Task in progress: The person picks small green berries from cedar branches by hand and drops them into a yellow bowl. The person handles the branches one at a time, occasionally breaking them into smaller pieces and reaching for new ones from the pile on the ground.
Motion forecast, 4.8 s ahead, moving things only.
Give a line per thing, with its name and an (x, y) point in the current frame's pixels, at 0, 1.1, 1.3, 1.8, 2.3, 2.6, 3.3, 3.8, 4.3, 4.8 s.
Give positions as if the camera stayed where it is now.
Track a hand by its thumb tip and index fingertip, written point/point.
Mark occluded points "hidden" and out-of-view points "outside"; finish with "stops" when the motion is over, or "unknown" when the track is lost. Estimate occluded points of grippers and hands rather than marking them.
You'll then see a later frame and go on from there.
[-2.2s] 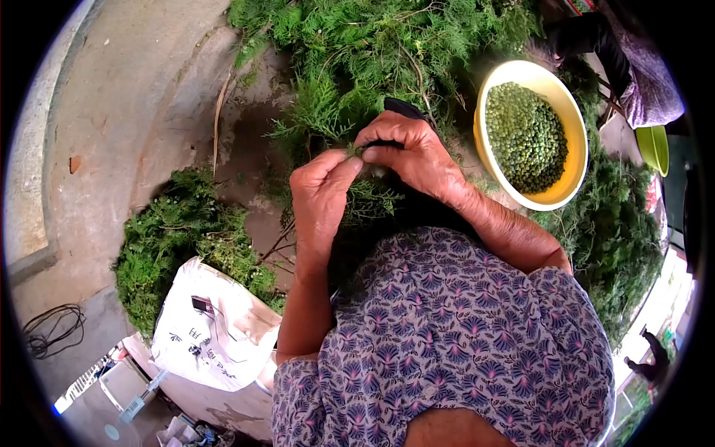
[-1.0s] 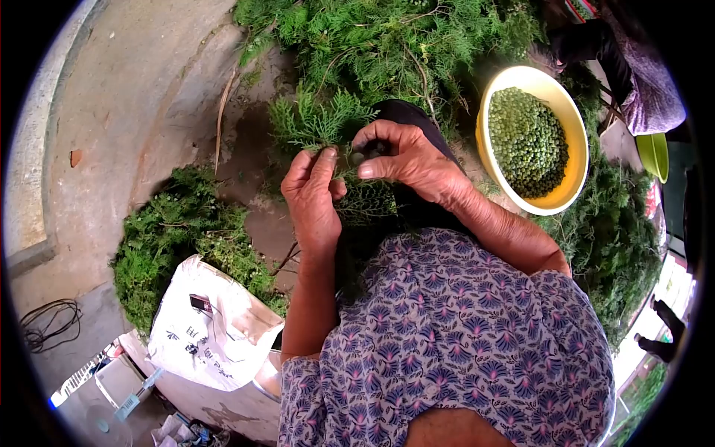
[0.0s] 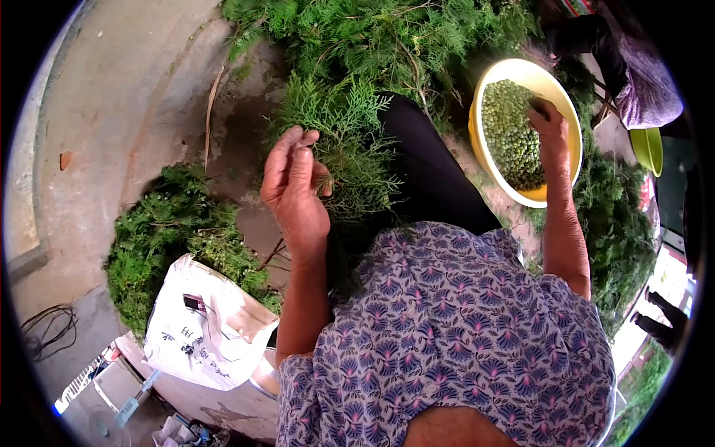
large forked cedar branch: (341, 151) (264, 176) (233, 149) (200, 120) (203, 102) (233, 63) (251, 9) (282, 8) (326, 9) (339, 9)
left hand: (301, 150)/(296, 130) (236, 224)/(232, 202) (192, 215)/(194, 197) (175, 146)/(193, 124) (169, 82)/(199, 63) (196, 45)/(219, 24) (245, 11)/(272, 10) (276, 6)/(303, 8) (293, 18)/(316, 20) outside/(337, 17)
right hand: (530, 109)/(531, 98) (487, 106)/(484, 92) (482, 95)/(478, 82) (465, 90)/(460, 73) (406, 113)/(397, 95) (369, 120)/(352, 112) outside outside outside outside

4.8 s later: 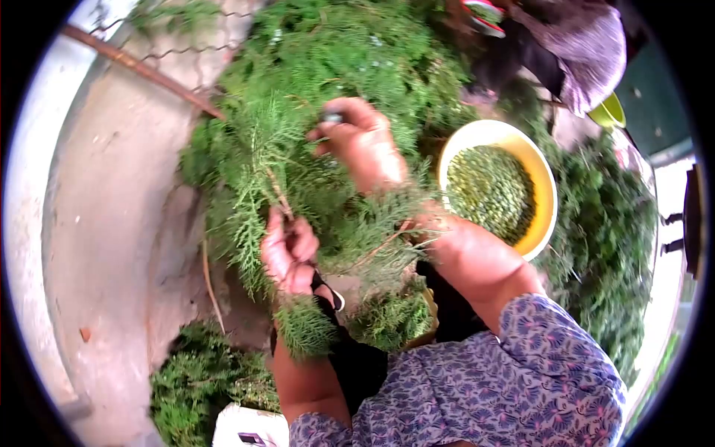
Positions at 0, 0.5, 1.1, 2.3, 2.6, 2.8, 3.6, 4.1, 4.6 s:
large forked cedar branch: (290, 212) (266, 211) (265, 211) (266, 217) (254, 230) (254, 236) (243, 224) (246, 227) (242, 232)
left hand: (267, 206)/(292, 223) (251, 208)/(276, 233) (250, 211)/(270, 230) (253, 215)/(273, 229) (242, 221)/(251, 220) (228, 220)/(237, 213) (243, 220)/(266, 207) (248, 212)/(264, 205) (238, 221)/(258, 213)
right hand: (322, 119)/(323, 113) (362, 125)/(357, 120) (314, 142)/(315, 139) (313, 134)/(313, 134) (333, 124)/(332, 116) (294, 199)/(284, 185) (280, 240)/(289, 232) (285, 260)/(287, 254) (295, 189)/(294, 190)

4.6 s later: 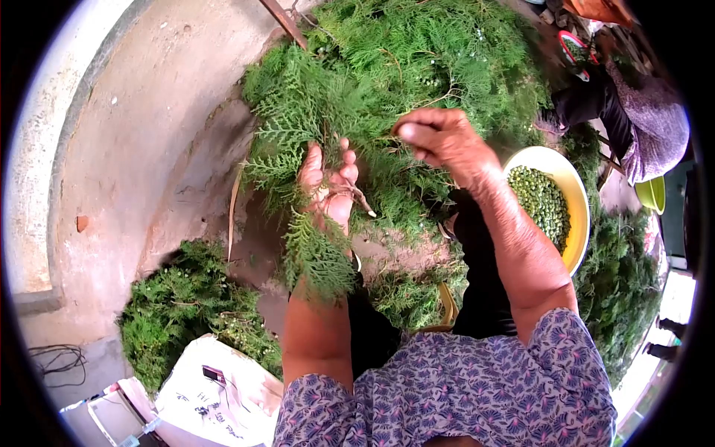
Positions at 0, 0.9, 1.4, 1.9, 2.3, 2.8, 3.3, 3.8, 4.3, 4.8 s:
large forked cedar branch: (313, 156) (288, 156) (275, 175) (273, 150) (282, 141) (277, 145) (323, 121) (308, 108) (309, 123) (319, 121)
left hand: (312, 143)/(339, 143) (283, 139)/(319, 128) (284, 145)/(318, 143) (297, 152)/(315, 145) (311, 154)/(318, 148) (298, 150)/(316, 143) (319, 167)/(319, 149) (332, 149)/(337, 128) (287, 153)/(302, 140) (302, 148)/(319, 138)
right hand: (403, 130)/(397, 132) (471, 162)/(469, 139) (322, 214)/(307, 195) (318, 182)/(315, 167) (330, 167)/(331, 163) (325, 172)/(335, 151) (352, 136)/(360, 129) (351, 171)/(331, 123) (358, 135)/(360, 118) (341, 150)/(355, 141)

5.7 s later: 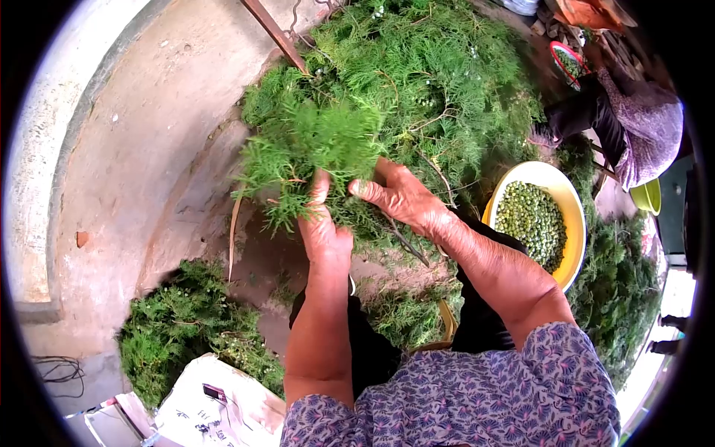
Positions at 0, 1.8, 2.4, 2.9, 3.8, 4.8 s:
large forked cedar branch: (318, 156) (555, 269) hidden hidden hidden hidden
smaller leafy cedar branch: hidden hidden hidden (409, 148) (384, 117) (313, 313)
left hand: (313, 171)/(320, 164) (247, 237)/(255, 236) (268, 240)/(275, 241) (315, 182)/(320, 177) (306, 171)/(313, 166) (321, 347)/(316, 338)
right hand: (351, 187)/(361, 177) (571, 277)/(567, 271) (561, 317)/(560, 318) (452, 163)/(448, 160) (422, 125)/(421, 124) (373, 367)/(369, 361)

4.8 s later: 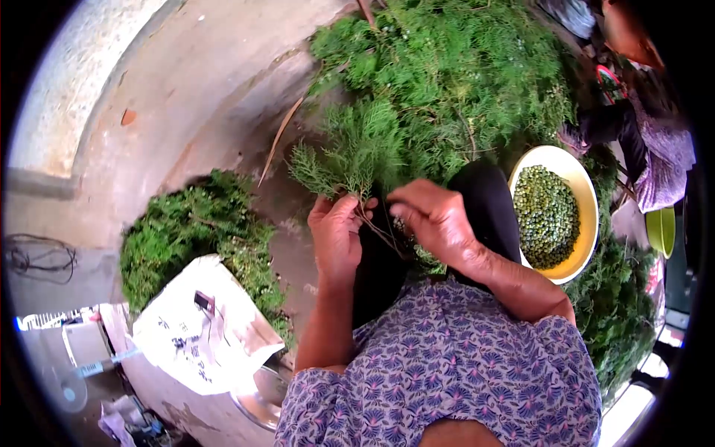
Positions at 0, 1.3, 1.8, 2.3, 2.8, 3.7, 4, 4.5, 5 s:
smaller leafy cedar branch: (352, 162) (364, 188) (370, 206) (356, 204) (363, 194) (376, 192) (377, 183) (388, 168) (353, 173)
left hand: (351, 194)/(348, 186) (387, 221)/(384, 219) (358, 251)/(356, 243) (325, 251)/(301, 244) (343, 234)/(332, 208) (385, 252)/(386, 243) (384, 245)/(383, 233) (384, 191)/(374, 175) (341, 207)/(337, 199)
right hand: (398, 209)/(397, 198) (401, 204)/(399, 199) (410, 240)/(412, 250) (368, 254)/(369, 244) (396, 207)/(391, 193) (429, 140)/(420, 148) (535, 167)/(535, 157) (443, 159)/(441, 137) (439, 133)/(437, 127)

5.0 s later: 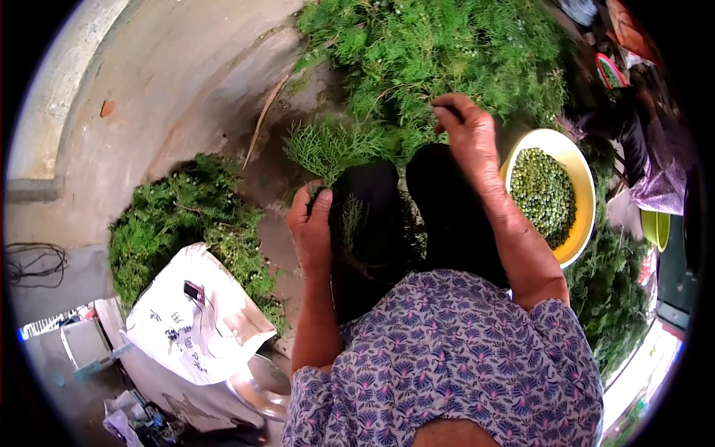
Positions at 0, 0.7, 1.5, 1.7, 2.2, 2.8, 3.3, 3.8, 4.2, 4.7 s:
smaller leafy cedar branch: (341, 156) (298, 231) (285, 242) (285, 238) (286, 206) (281, 208) (304, 203) (294, 225) (317, 188) (334, 185)
left hand: (328, 194)/(323, 185) (346, 235)/(321, 221) (309, 250)/(311, 238) (305, 235)/(304, 223) (299, 226)/(302, 214) (302, 225)/(298, 219) (309, 227)/(309, 218) (307, 229)/(312, 220) (299, 232)/(282, 221) (317, 219)/(294, 212)
right hand: (437, 113)/(434, 106) (356, 207)/(347, 204) (330, 231)/(326, 226) (305, 236)/(296, 230) (330, 201)/(322, 194) (301, 215)/(295, 206) (301, 166)/(293, 167) (306, 225)/(291, 205) (403, 123)/(392, 126) (563, 172)/(569, 163)

